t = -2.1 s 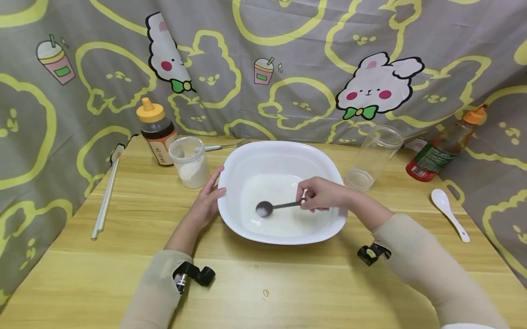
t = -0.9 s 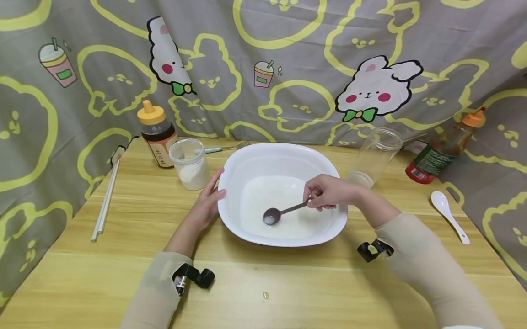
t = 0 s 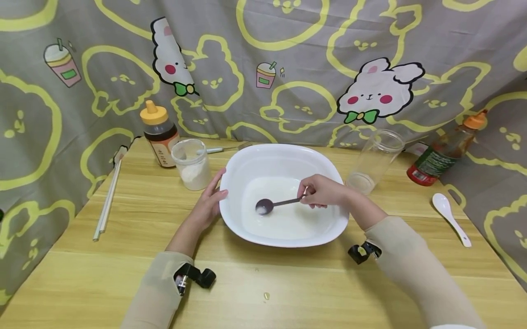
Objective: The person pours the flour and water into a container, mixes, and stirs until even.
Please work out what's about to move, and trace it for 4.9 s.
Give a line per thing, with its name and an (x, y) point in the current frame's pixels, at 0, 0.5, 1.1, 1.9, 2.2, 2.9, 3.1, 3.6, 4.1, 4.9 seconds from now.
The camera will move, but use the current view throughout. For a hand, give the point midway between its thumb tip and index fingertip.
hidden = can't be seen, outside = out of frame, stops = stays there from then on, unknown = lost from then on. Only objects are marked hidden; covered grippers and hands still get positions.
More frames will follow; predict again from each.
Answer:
dark brown long-handled spoon: (282, 203) (317, 203) (278, 206) (311, 187) (290, 189) (320, 208) (317, 195) (281, 193) (313, 215) (282, 198)
right hand: (303, 201) (334, 200) (297, 205) (325, 187) (305, 190) (337, 204) (333, 191) (298, 193) (332, 207) (300, 196)

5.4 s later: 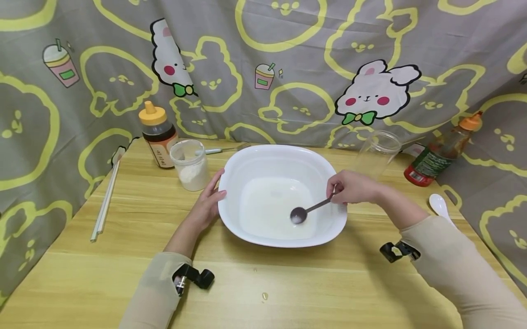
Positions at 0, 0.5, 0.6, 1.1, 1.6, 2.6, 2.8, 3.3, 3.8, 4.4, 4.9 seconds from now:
dark brown long-handled spoon: (315, 207) (288, 184) (279, 188) (293, 220) (314, 189) (309, 221) (327, 200) (297, 180) (271, 210) (317, 193) (288, 202)
right hand: (331, 201) (302, 186) (294, 190) (312, 214) (329, 189) (328, 211) (342, 194) (309, 181) (290, 208) (331, 192) (306, 201)

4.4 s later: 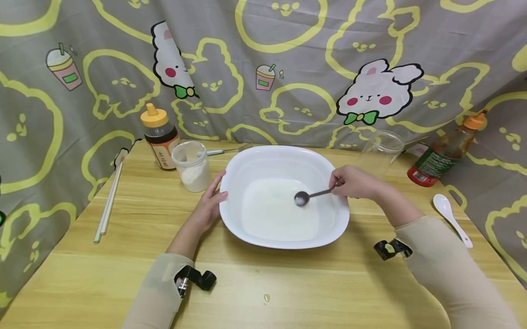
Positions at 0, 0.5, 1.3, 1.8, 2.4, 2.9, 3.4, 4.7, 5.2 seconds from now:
dark brown long-handled spoon: (318, 194) (289, 203) (296, 190) (312, 204) (285, 204) (320, 198) (279, 192) (298, 182) (280, 217)
right hand: (333, 193) (307, 202) (311, 192) (328, 201) (302, 204) (334, 196) (293, 195) (306, 186) (297, 214)

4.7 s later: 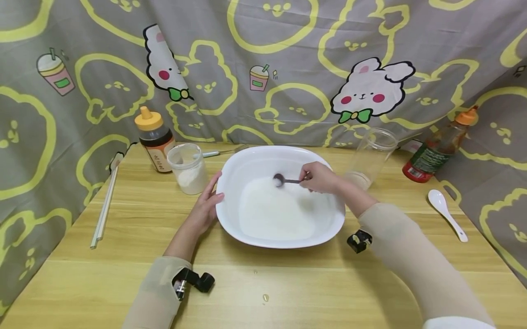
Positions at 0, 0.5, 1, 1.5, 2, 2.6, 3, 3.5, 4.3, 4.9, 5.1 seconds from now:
dark brown long-handled spoon: (293, 181) (276, 217) (313, 194) (277, 206) (315, 197) (300, 217) (306, 191) (282, 218) (286, 185) (295, 221) (318, 207)
right hand: (302, 185) (293, 214) (327, 194) (295, 205) (328, 198) (318, 212) (319, 193) (301, 214) (298, 189) (314, 214) (334, 202)

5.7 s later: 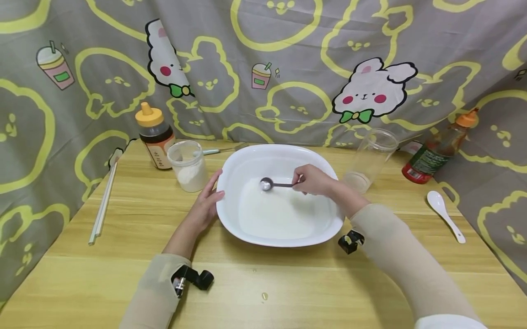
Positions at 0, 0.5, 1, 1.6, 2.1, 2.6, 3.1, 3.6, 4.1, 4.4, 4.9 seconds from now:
dark brown long-handled spoon: (282, 186) (296, 223) (309, 191) (286, 215) (306, 191) (278, 210) (312, 194) (277, 198) (307, 191) (286, 185) (293, 221)
right hand: (295, 189) (314, 217) (322, 191) (305, 211) (317, 186) (296, 207) (326, 192) (292, 200) (318, 193) (298, 189) (313, 217)

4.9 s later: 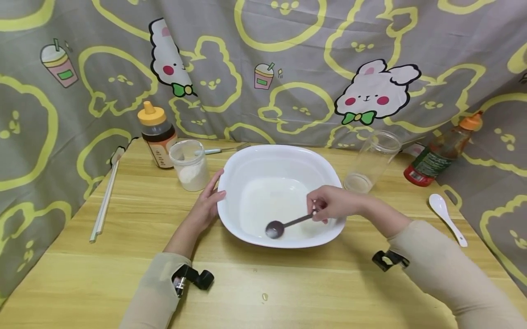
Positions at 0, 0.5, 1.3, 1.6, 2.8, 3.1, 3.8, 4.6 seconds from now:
dark brown long-handled spoon: (294, 222) (322, 190) (284, 223) (320, 213) (315, 214) (313, 186) (301, 218) (271, 203)
right hand: (314, 218) (335, 189) (303, 217) (335, 204) (331, 207) (324, 188) (320, 213) (287, 205)

